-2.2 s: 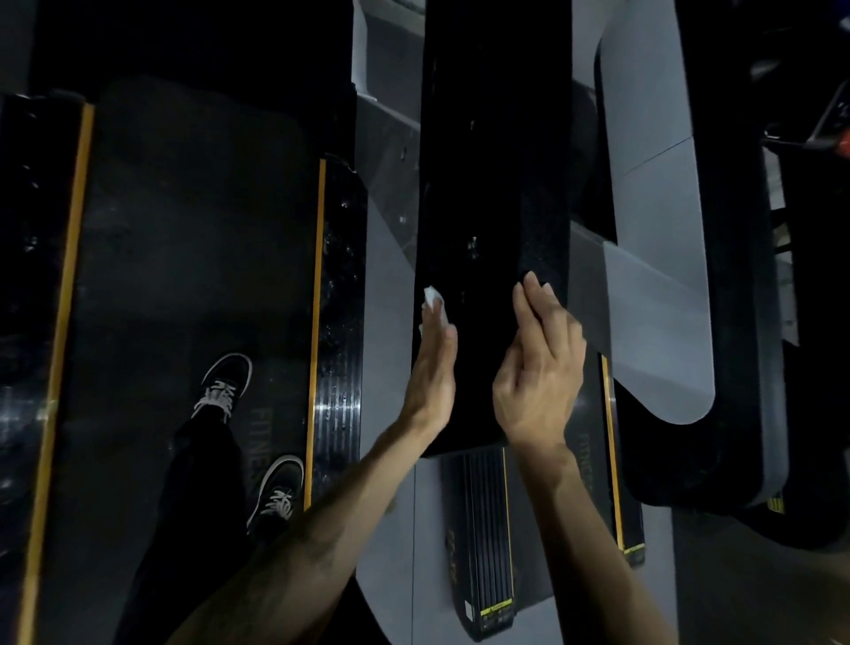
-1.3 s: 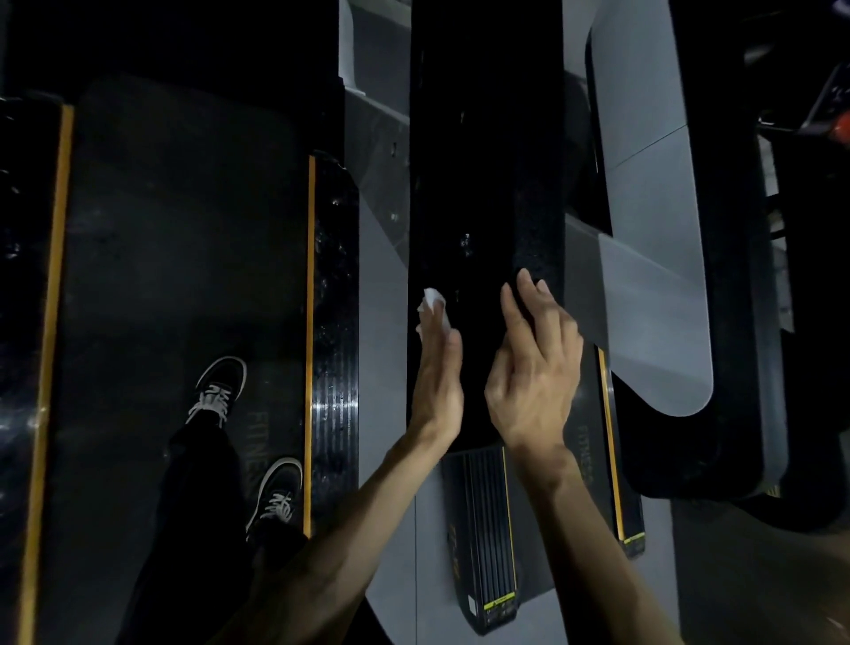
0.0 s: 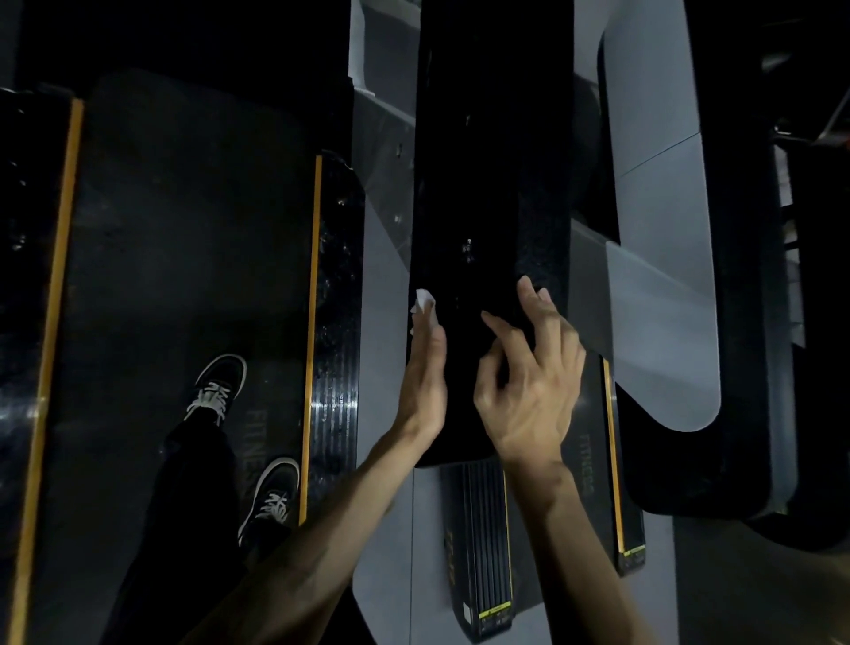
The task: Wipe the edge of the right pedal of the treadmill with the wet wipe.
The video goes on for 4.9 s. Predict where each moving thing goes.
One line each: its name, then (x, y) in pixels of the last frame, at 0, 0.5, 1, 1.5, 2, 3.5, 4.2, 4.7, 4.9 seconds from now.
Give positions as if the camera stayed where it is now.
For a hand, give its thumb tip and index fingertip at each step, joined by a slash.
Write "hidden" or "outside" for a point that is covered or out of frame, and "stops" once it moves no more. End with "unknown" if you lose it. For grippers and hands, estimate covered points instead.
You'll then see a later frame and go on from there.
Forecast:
white wet wipe: (424, 301) (406, 297) (413, 271) (423, 292) (410, 303) (429, 275) (443, 268) (447, 219) (468, 256)
left hand: (443, 322)/(428, 294) (428, 306)/(413, 291) (434, 289)/(416, 268) (448, 314)/(426, 287) (433, 311)/(412, 294) (460, 308)/(435, 273) (468, 308)/(450, 271) (470, 252)/(449, 214) (484, 302)/(477, 260)
right hand: (503, 343)/(493, 314) (498, 341)/(492, 313) (499, 341)/(497, 306) (498, 343)/(496, 309) (499, 343)/(501, 303) (503, 344)/(505, 302) (515, 338)/(516, 296) (529, 343)/(528, 292) (535, 342)/(528, 296)

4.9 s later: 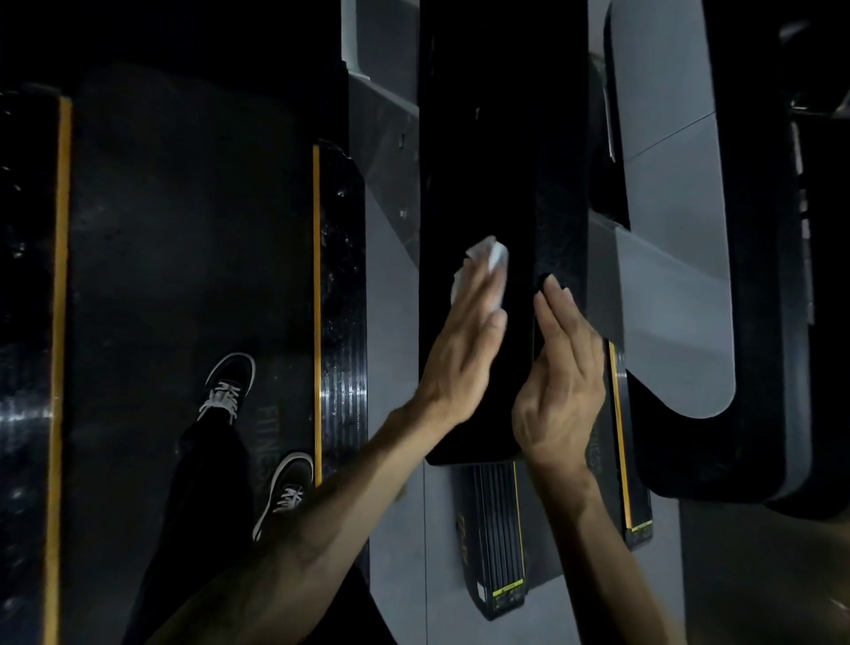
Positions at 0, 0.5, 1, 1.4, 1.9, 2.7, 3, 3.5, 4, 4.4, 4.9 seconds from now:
white wet wipe: (485, 258) (489, 178) (502, 207) (448, 186) (466, 174) (451, 192) (423, 216) (425, 173) (443, 177) (418, 197) (442, 124)
left hand: (504, 307)/(493, 260) (511, 222)/(491, 181) (533, 252)/(512, 206) (473, 208)/(455, 185) (477, 206)/(471, 178) (459, 224)/(456, 191) (444, 219)/(444, 218) (449, 179)/(445, 180) (469, 191)/(445, 177) (436, 196)/(434, 211) (467, 138)/(443, 125)
right hand: (555, 344)/(548, 298) (559, 349)/(549, 293) (549, 331)/(546, 283) (521, 249)/(517, 198) (520, 251)/(538, 185) (513, 251)/(521, 194) (512, 249)/(521, 193) (504, 250)/(514, 197) (500, 263)/(511, 203) (501, 233)/(511, 191) (506, 239)/(519, 185)

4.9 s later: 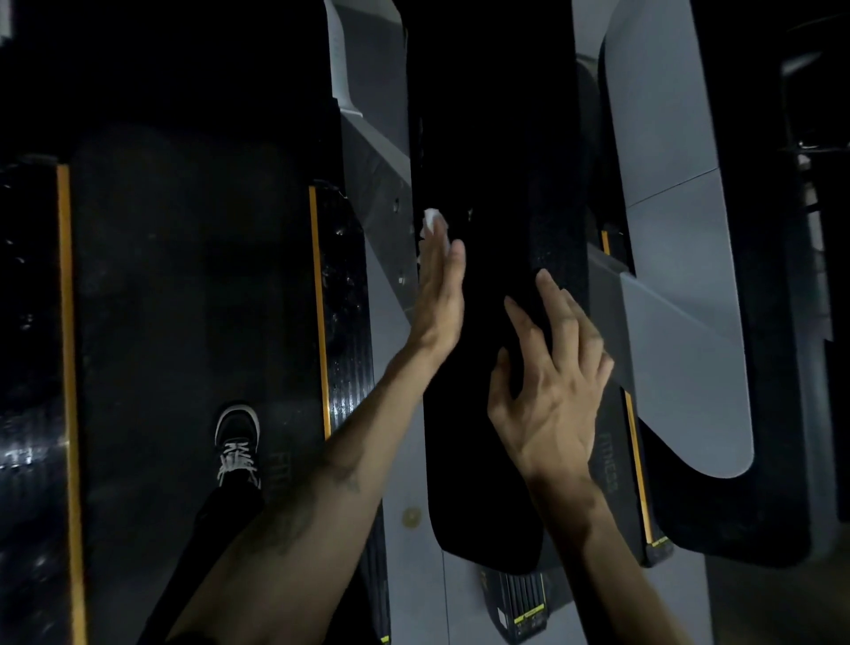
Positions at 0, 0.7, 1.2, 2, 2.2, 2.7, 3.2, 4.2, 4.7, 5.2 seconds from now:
white wet wipe: (434, 223) (472, 190) (475, 247) (525, 238) (504, 163) (489, 218) (456, 146) (456, 170) (431, 147) (445, 132)
left hand: (461, 243)/(436, 217) (502, 227)/(474, 191) (504, 292)/(483, 249) (546, 303)/(527, 249) (529, 219)/(503, 171) (525, 272)/(495, 222) (493, 171)/(460, 147) (476, 193)/(469, 180) (459, 165)/(441, 151) (463, 160)/(451, 137)
right hand: (506, 351)/(517, 301) (513, 345)/(534, 291) (519, 345)/(538, 290) (539, 343)/(546, 294) (549, 351)/(547, 296) (536, 346)/(543, 292) (532, 265)/(540, 208) (511, 207)/(528, 139) (505, 210)/(502, 162) (503, 209)/(500, 162)

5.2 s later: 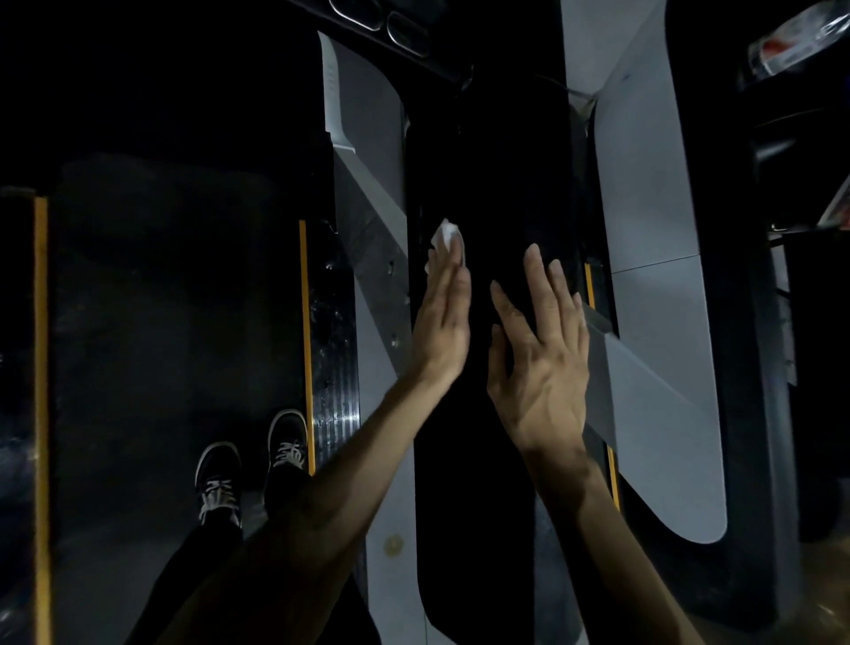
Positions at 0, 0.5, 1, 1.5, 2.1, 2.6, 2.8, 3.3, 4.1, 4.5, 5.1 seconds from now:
white wet wipe: (446, 238) (433, 293) (408, 270) (417, 259) (424, 291) (409, 252) (426, 252) (407, 213) (423, 176) (432, 154) (457, 162)
left hand: (465, 270)/(452, 237) (459, 322)/(437, 289) (430, 281)/(412, 265) (438, 285)/(421, 259) (448, 321)/(428, 289) (430, 264)/(416, 247) (450, 280)/(431, 248) (430, 223)/(416, 215) (425, 227)/(413, 228) (456, 180)/(435, 154) (483, 195)/(462, 172)
right hand: (503, 324)/(501, 280) (494, 322)/(502, 280) (486, 323)/(498, 280) (486, 323)/(497, 280) (487, 322)/(498, 280) (488, 321)/(497, 280) (490, 321)/(496, 280) (486, 298)/(494, 253) (487, 252)/(488, 225) (491, 261)/(491, 227) (496, 260)/(500, 216)

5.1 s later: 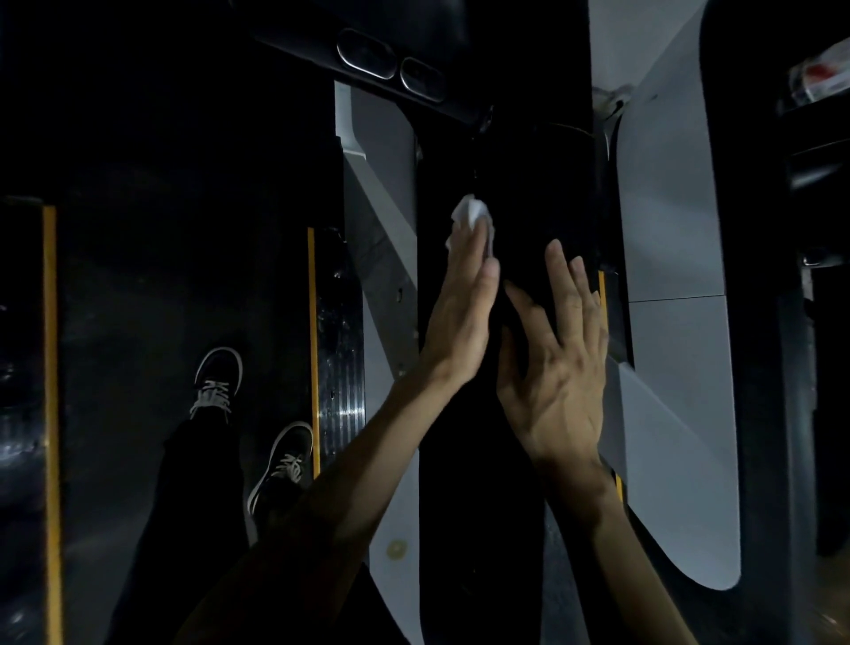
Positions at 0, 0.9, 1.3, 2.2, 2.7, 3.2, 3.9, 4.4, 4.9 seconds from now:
white wet wipe: (471, 215) (493, 184) (482, 232) (510, 134) (452, 191) (438, 166) (424, 178) (434, 174) (439, 190)
left hand: (499, 260)/(477, 219) (511, 238)/(491, 191) (511, 289)/(488, 241) (538, 184)/(506, 138) (482, 223)/(458, 194) (464, 197)/(440, 171) (445, 185)/(431, 179) (449, 193)/(434, 173) (419, 200)/(432, 214)
right hand: (510, 322)/(516, 276) (543, 316)/(555, 267) (550, 331)/(558, 271) (538, 261)/(545, 210) (538, 250)/(537, 195) (532, 255)/(529, 197) (532, 246)/(526, 199) (524, 248)/(527, 198) (515, 246)/(524, 198)

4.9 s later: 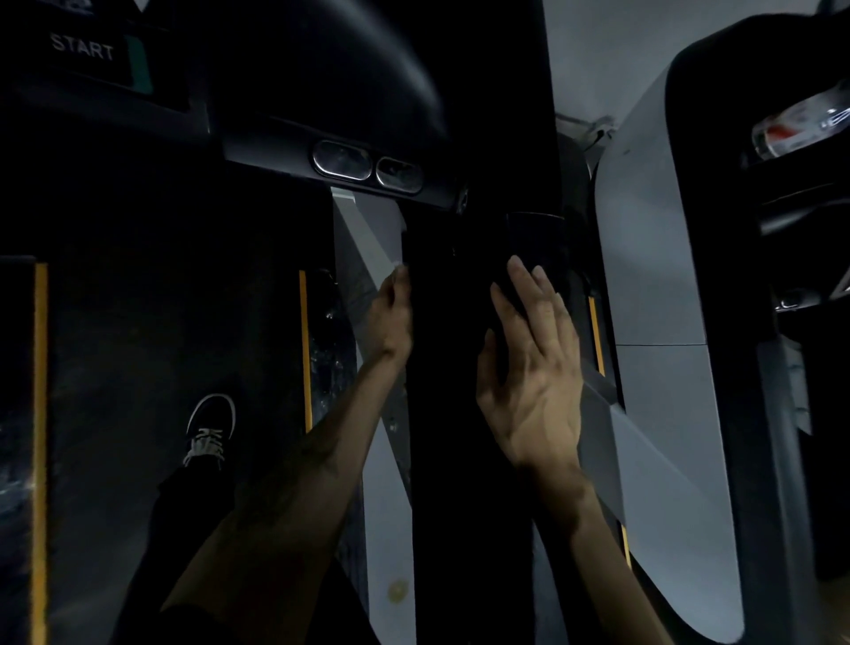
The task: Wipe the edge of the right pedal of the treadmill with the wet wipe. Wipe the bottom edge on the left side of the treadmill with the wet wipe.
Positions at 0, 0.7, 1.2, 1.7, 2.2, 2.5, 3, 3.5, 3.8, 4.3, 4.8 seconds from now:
white wet wipe: (419, 267) (427, 294) (354, 360) (182, 612) outside outside outside outside outside outside outside
left hand: (402, 268)/(416, 277) (420, 320)/(435, 277) (342, 399)/(358, 340) outside/(179, 593) outside outside outside outside outside outside outside
right hand: (494, 328)/(500, 282) (494, 330)/(502, 283) (428, 411)/(452, 336) outside/(276, 552) outside outside outside outside outside outside outside

